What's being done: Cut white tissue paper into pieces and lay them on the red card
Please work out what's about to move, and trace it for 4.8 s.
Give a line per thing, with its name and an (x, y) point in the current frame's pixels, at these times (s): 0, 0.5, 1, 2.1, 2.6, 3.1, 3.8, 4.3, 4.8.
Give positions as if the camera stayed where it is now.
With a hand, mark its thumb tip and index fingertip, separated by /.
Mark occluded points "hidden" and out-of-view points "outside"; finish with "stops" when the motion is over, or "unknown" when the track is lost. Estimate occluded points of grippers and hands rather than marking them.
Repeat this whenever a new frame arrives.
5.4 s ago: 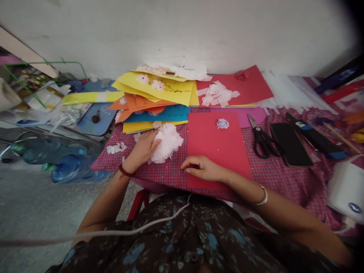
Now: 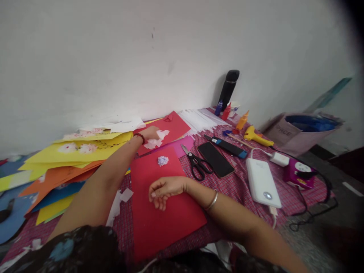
black-handled scissors: (194, 161) (194, 161) (192, 160) (209, 163) (219, 223) (212, 225) (139, 262) (99, 257) (106, 244)
bunch of white tissue strips: (156, 139) (143, 146) (152, 194) (160, 209) (154, 217) stops
white tissue strip: hidden hidden hidden (178, 196) (178, 196) (183, 183) (87, 221) (51, 233) (64, 224)
left hand: (163, 137)/(162, 135) (147, 147)/(146, 142) (152, 192)/(153, 182) (155, 239)/(159, 222) (171, 188)/(164, 196) (176, 186)/(179, 185) (78, 234)/(73, 235) (50, 243)/(49, 247) (65, 228)/(61, 232)
right hand: (149, 199)/(151, 201) (150, 199)/(156, 200) (185, 167)/(183, 167) (210, 186)/(204, 170) (247, 271)/(215, 243) (240, 269)/(211, 233) outside/(124, 263) outside/(81, 262) outside/(93, 248)

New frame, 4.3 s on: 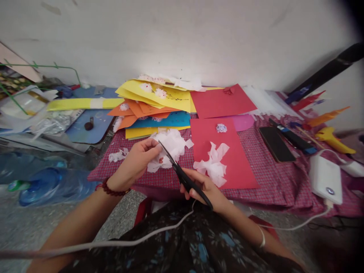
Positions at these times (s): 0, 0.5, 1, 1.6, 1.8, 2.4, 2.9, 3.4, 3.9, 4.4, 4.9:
black-handled scissors: (181, 173) (183, 166) (195, 169) (187, 173) (184, 172) (182, 168) (182, 165) (181, 163) (180, 162) (179, 160) (175, 162)
white tissue strip: (159, 143) (161, 142) (145, 139) (159, 141) (158, 142) (159, 142) (158, 140) (159, 140) (159, 139) (153, 143) (151, 137)
left hand: (166, 148)/(159, 151) (167, 144)/(161, 145) (157, 135)/(151, 142) (162, 147)/(162, 135) (162, 148)/(162, 136) (165, 149)/(163, 133) (165, 149)/(165, 128) (166, 148)/(168, 127) (167, 145)/(166, 128) (157, 149)/(153, 150) (154, 141)/(150, 142)
right hand: (188, 193)/(176, 169) (186, 181)/(178, 166) (200, 177)/(184, 176) (194, 187)/(177, 173) (191, 186)/(175, 174) (185, 181)/(174, 171) (185, 176)/(174, 171) (183, 175)/(173, 168) (182, 172)/(173, 167) (181, 169)/(173, 164) (181, 174)/(169, 167)

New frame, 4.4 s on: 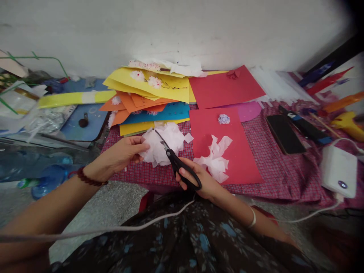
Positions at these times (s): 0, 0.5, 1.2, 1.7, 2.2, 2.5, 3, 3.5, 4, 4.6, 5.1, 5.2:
black-handled scissors: (175, 160) (171, 164) (169, 160) (169, 159) (165, 165) (165, 163) (170, 162) (173, 165) (203, 182) (286, 171) (266, 176) (266, 177)
white tissue strip: (148, 141) (144, 135) (147, 138) (140, 131) (143, 137) (145, 136) (117, 153) (113, 155) hidden hidden hidden hidden
white tissue strip: hidden hidden hidden hidden hidden hidden hidden hidden hidden (221, 144) (246, 123) (260, 117)
left hand: (152, 147)/(147, 148) (147, 139)/(143, 140) (149, 139)/(148, 142) (140, 135)/(135, 134) (147, 142)/(147, 131) (149, 139)/(149, 130) (117, 148)/(116, 150) (113, 159)/(112, 150) (165, 149)/(163, 152) (223, 134)/(208, 143) (241, 120)/(239, 121) (255, 116)/(247, 112)
right hand: (177, 169)/(170, 162) (178, 175)/(166, 165) (172, 170)/(164, 163) (175, 171)/(164, 161) (172, 177)/(161, 171) (169, 172)/(163, 169) (181, 169)/(168, 169) (189, 171)/(171, 173) (223, 216)/(187, 185) (298, 193)/(267, 167) (280, 200)/(246, 180) (284, 204)/(245, 179)

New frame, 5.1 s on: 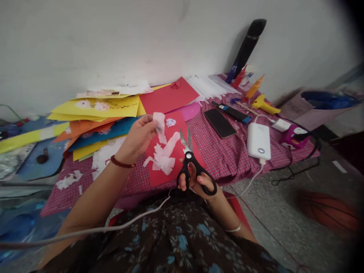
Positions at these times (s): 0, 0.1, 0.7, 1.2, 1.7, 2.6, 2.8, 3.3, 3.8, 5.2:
black-handled scissors: (191, 162) (190, 162) (138, 188) (116, 183) (117, 177) (116, 173) (114, 173) (115, 171) (112, 176) (111, 174)
white tissue strip: (159, 124) (153, 118) (105, 156) (85, 160) (88, 156) (79, 170) (79, 167) (77, 163) (83, 164) (82, 158)
left hand: (159, 123)/(156, 124) (153, 119)/(148, 117) (96, 157)/(105, 151) (74, 162)/(89, 155) (83, 157)/(94, 151) (85, 165)/(80, 168) (84, 162)/(78, 165) (78, 161)/(73, 162) (87, 161)/(82, 164) (87, 155)/(81, 158)
right hand: (199, 177)/(181, 170) (198, 179)/(180, 169) (144, 209)/(133, 186) (113, 196)/(117, 190) (113, 187)/(119, 184) (114, 182)/(118, 182) (114, 182)/(117, 183) (120, 176)/(115, 179) (110, 186)/(114, 184) (106, 184)/(111, 179)

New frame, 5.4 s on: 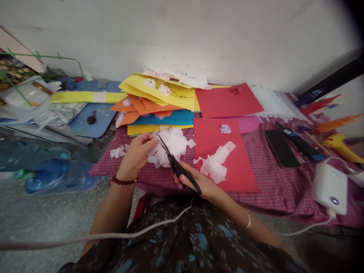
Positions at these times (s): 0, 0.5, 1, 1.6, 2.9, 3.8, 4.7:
black-handled scissors: (176, 164) (177, 162) (176, 163) (175, 162) (200, 172) (272, 166) (262, 176)
white tissue strip: (155, 141) (156, 142) (150, 135) (156, 137) (171, 140) hidden hidden
long white tissue strip: hidden hidden hidden hidden hidden (212, 164) (214, 152)
left hand: (161, 141)/(154, 142) (156, 139)/(155, 136) (147, 136)/(143, 127) (159, 139)/(155, 130) (176, 142)/(173, 141) (210, 163)/(212, 153) (209, 146)/(200, 141)
right hand: (178, 175)/(169, 167) (178, 172)/(173, 168) (180, 174)/(169, 169) (179, 170)/(169, 169) (220, 184)/(188, 183) (285, 181)/(249, 164) (277, 198)/(246, 178)

